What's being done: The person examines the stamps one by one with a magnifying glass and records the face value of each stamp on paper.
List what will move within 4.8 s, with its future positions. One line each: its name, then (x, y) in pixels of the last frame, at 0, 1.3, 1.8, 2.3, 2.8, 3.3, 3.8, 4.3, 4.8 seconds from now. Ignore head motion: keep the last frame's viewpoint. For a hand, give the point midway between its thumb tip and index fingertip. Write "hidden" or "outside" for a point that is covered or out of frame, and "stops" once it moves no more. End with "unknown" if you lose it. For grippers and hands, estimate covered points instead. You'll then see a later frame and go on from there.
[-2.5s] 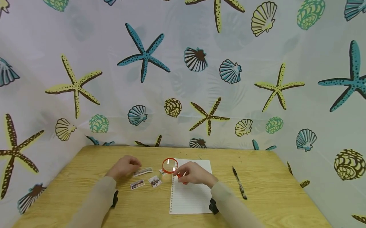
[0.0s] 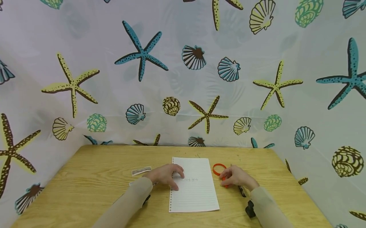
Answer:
black pen: (240, 188) (238, 181) (237, 181) (236, 179) (228, 171) (229, 162) (222, 163) (219, 165) (218, 166)
right hand: (207, 174) (219, 171) (219, 172) (218, 169) (214, 161) (208, 158) (201, 155) (196, 162) (193, 165)

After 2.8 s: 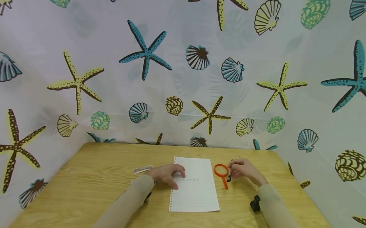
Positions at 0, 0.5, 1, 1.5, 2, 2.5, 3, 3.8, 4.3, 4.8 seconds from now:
black pen: (230, 172) (232, 162) (225, 164) (222, 165) (221, 166) stops
right hand: (215, 161) (209, 158) (203, 155) (198, 161) (194, 165) (195, 169) stops

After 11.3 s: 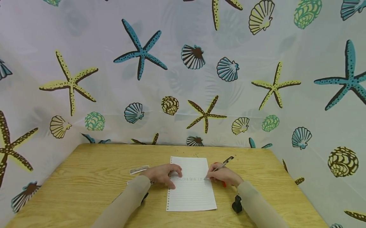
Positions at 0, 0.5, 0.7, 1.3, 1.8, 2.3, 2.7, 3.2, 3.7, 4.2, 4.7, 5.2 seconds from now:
black pen: (219, 167) (219, 168) (219, 167) (219, 167) (221, 165) (218, 166) (220, 164) (217, 173) (222, 177) (232, 178) (234, 180) (235, 182)
left hand: (170, 175) (170, 175) (169, 175) (170, 176) (169, 175) (170, 176) (173, 173) (171, 166) (167, 164) (164, 163) (162, 162) (157, 159)
right hand: (196, 170) (196, 170) (196, 170) (197, 170) (198, 167) (193, 165) (193, 162) (199, 160) (204, 159) (211, 162) (215, 164) (214, 168)

